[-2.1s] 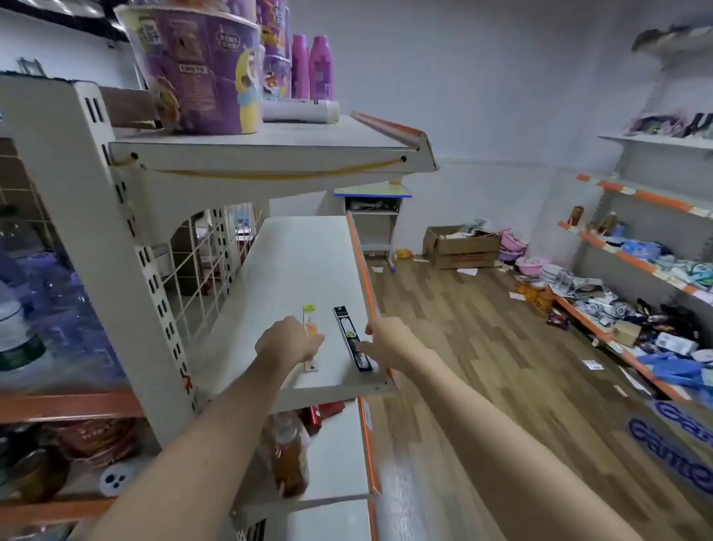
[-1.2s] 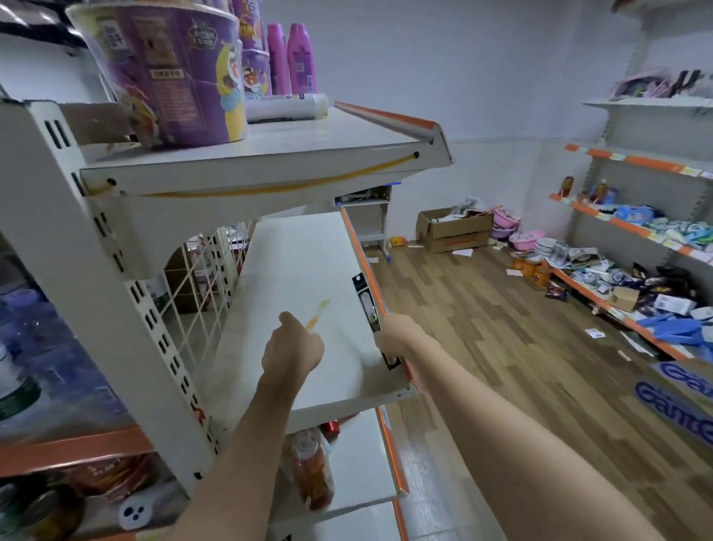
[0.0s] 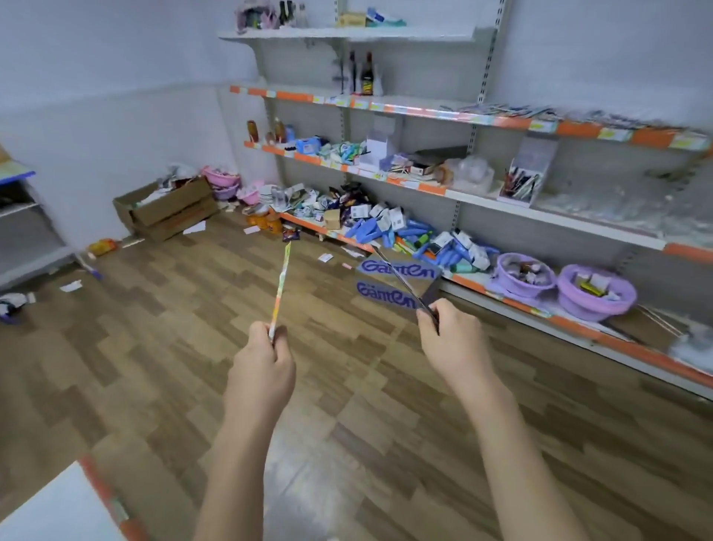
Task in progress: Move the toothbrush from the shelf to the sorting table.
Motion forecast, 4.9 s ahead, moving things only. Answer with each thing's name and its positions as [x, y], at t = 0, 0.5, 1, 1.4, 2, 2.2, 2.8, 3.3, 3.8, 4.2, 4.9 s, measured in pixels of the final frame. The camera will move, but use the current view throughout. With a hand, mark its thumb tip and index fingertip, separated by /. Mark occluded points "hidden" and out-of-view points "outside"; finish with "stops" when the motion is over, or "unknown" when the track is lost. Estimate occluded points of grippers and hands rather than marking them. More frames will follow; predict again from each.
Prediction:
green and orange toothbrush pack: [280, 292] [376, 181] [467, 157] [496, 136] [563, 106] [587, 110] [632, 96] [650, 86] [666, 96] [683, 100] outside
black toothbrush pack: [408, 287] [487, 213] [565, 176] [581, 149] [635, 125] [667, 129] [711, 121] outside outside outside outside
left hand: [275, 325]/[275, 342] [370, 200]/[365, 214] [462, 169]/[457, 182] [493, 143]/[490, 154] [556, 116]/[554, 122] [579, 120]/[572, 129] [629, 101]/[625, 112] [649, 94]/[641, 102] [667, 101]/[667, 95] [679, 106]/[684, 98] outside
right hand: [420, 305]/[426, 320] [490, 230]/[490, 245] [568, 192]/[567, 203] [585, 161]/[582, 172] [633, 136]/[631, 146] [665, 137]/[663, 148] [710, 124]/[707, 133] outside outside outside outside

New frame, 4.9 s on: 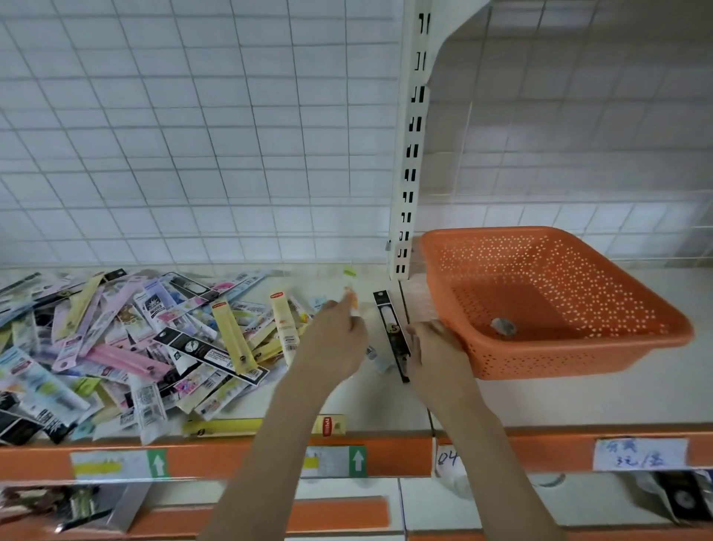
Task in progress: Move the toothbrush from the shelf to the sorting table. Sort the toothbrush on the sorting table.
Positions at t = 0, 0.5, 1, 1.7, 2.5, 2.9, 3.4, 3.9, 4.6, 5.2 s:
green and orange toothbrush pack: [351, 306] [382, 328] [354, 313] stops
black toothbrush pack: [393, 336] [399, 343] [400, 346] stops
cream toothbrush pack, bunched with other packs: [285, 327] [285, 327] [285, 327] [276, 306] [337, 289] [293, 308] [308, 291] [295, 278] [227, 334] [257, 268]
yellow toothbrush pack, bunched with other packs: [234, 337] [234, 337] [234, 337] [234, 337] [236, 354] [189, 271] [184, 302] [202, 305] [111, 278] [93, 288]
left hand: [350, 312]/[359, 294] [368, 315]/[380, 310] [165, 334]/[177, 339] [143, 306]/[146, 322] [234, 320]/[224, 318] [179, 280]/[181, 294] [197, 315]/[174, 331] [205, 333]/[188, 334] [100, 310]/[110, 273] [106, 310]/[97, 333]
right hand: [413, 339]/[406, 326] [413, 339]/[402, 327] [337, 314]/[335, 325] [279, 313]/[286, 322] [349, 308]/[348, 313] [285, 314]/[310, 334] [307, 317]/[323, 308] [308, 298]/[308, 311] [256, 352]/[243, 353] [248, 287]/[264, 295]

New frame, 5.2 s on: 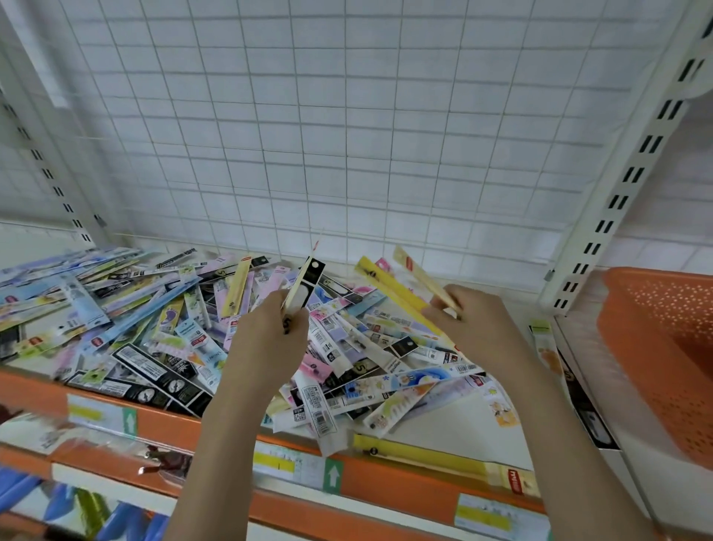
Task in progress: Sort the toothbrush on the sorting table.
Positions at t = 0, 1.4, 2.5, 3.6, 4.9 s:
cream toothbrush pack, bunched with other packs: [429, 283] [454, 291] [419, 335] [497, 330] [497, 303]
yellow toothbrush pack, bunched with other packs: [300, 284] [393, 300] [306, 272] [375, 286] [378, 307]
left hand: [297, 306]/[294, 329] [396, 318]/[370, 318] [303, 288]/[284, 320] [367, 299]/[349, 313] [368, 318]/[350, 337]
right hand: [423, 303]/[434, 313] [439, 323]/[459, 327] [416, 369]/[422, 370] [499, 376]/[520, 371] [481, 338]/[511, 345]

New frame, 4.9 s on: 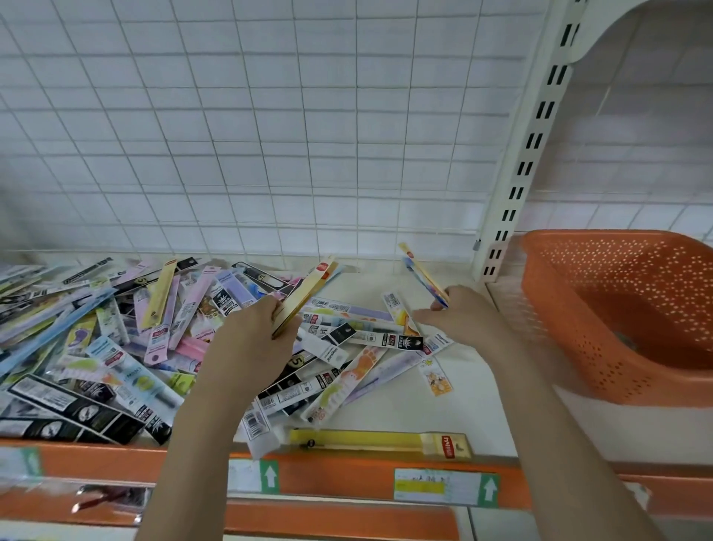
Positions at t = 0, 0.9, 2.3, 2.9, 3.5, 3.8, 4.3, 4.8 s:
cream toothbrush pack, bunched with other packs: [426, 278] [428, 216] [459, 280] [411, 332] [424, 285] [412, 282] [362, 272] [327, 233]
yellow toothbrush pack, bunched with other packs: [303, 297] [290, 297] [371, 302] [326, 274] [306, 306] [302, 309] [233, 312] [161, 283]
left hand: [295, 309]/[276, 331] [280, 312]/[264, 335] [363, 321]/[347, 320] [305, 287]/[292, 300] [306, 320]/[276, 341] [300, 325]/[271, 346] [231, 334]/[200, 358] [158, 296]/[145, 329]
right hand: [414, 314]/[441, 317] [410, 248]/[412, 262] [448, 307]/[445, 322] [409, 383]/[429, 367] [418, 317]/[440, 330] [414, 314]/[427, 322] [381, 311]/[383, 311] [333, 259]/[331, 264]

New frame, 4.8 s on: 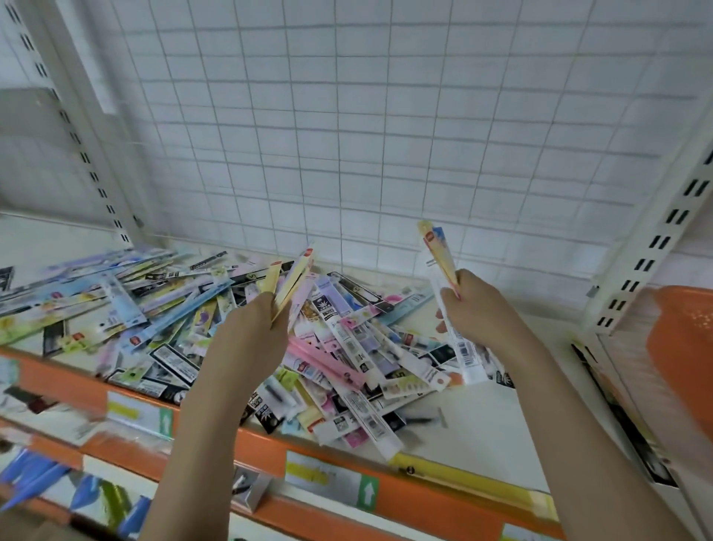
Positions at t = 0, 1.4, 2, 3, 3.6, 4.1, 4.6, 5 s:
cream toothbrush pack, bunched with other packs: [441, 260] [362, 250] [357, 256] [286, 255] [323, 234] [368, 240] [434, 274] [485, 299]
yellow toothbrush pack, bunched with other packs: [291, 286] [274, 260] [250, 227] [206, 231] [269, 273] [237, 227] [271, 248] [306, 270]
pale pink toothbrush pack: [295, 309] [295, 309] [295, 309] [295, 309] [326, 278] [356, 279] [409, 306] [479, 336]
lilac pink toothbrush pack: [269, 321] [269, 321] [269, 321] [269, 321] [271, 331] [276, 267] [309, 288] [333, 313]
left hand: [286, 298]/[274, 326] [280, 281]/[252, 288] [250, 251]/[250, 267] [212, 253]/[209, 268] [285, 301]/[248, 300] [273, 251]/[266, 261] [318, 266]/[311, 278] [327, 282]/[327, 280]
right hand: [444, 286]/[439, 291] [383, 290]/[383, 292] [361, 290]/[373, 281] [302, 292]/[312, 295] [331, 270]/[335, 281] [357, 267]/[362, 279] [413, 289]/[411, 301] [446, 298]/[467, 328]

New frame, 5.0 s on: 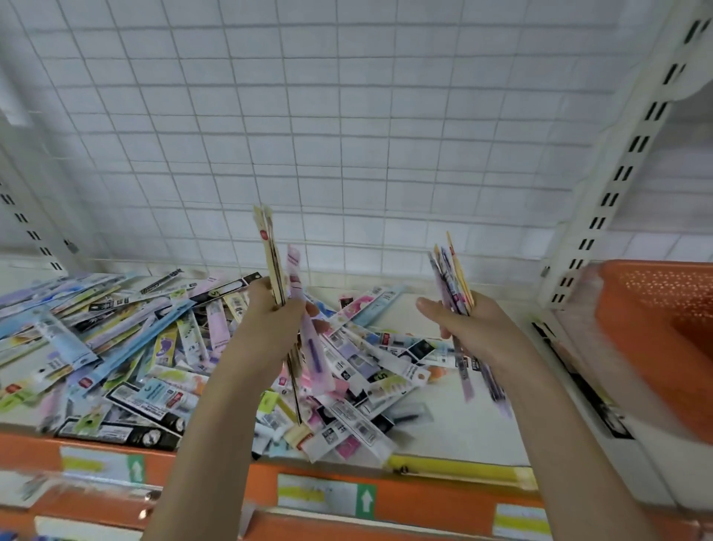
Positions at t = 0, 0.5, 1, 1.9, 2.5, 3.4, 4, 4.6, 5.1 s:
cream toothbrush pack, bunched with other packs: [459, 296] [558, 294] [583, 308] [605, 364] [607, 369] [573, 349] stops
yellow toothbrush pack, bunched with other packs: [276, 284] [335, 277] [450, 334] [542, 329] [527, 373] [515, 366] stops
long yellow toothbrush pack: [468, 471] [468, 471] [468, 471] [468, 471] [468, 471] [457, 468] [437, 338] [412, 306] [443, 299]
lilac pink toothbrush pack: [309, 323] [379, 308] hidden hidden hidden hidden hidden hidden hidden
left hand: [299, 293]/[299, 292] [373, 279]/[381, 297] [475, 355]/[471, 363] [551, 355]/[564, 376] [515, 327]/[509, 352] [329, 350]/[331, 355] [313, 339]/[318, 344] [298, 299]/[299, 310] [361, 310]/[345, 311]
right hand: [419, 295]/[442, 322] [507, 294]/[520, 305] [530, 320]/[545, 352] [568, 347]/[584, 369] [579, 337]/[591, 357] [444, 483]/[440, 464] [443, 336]/[441, 342] [399, 313]/[407, 296] [413, 298]/[428, 309]

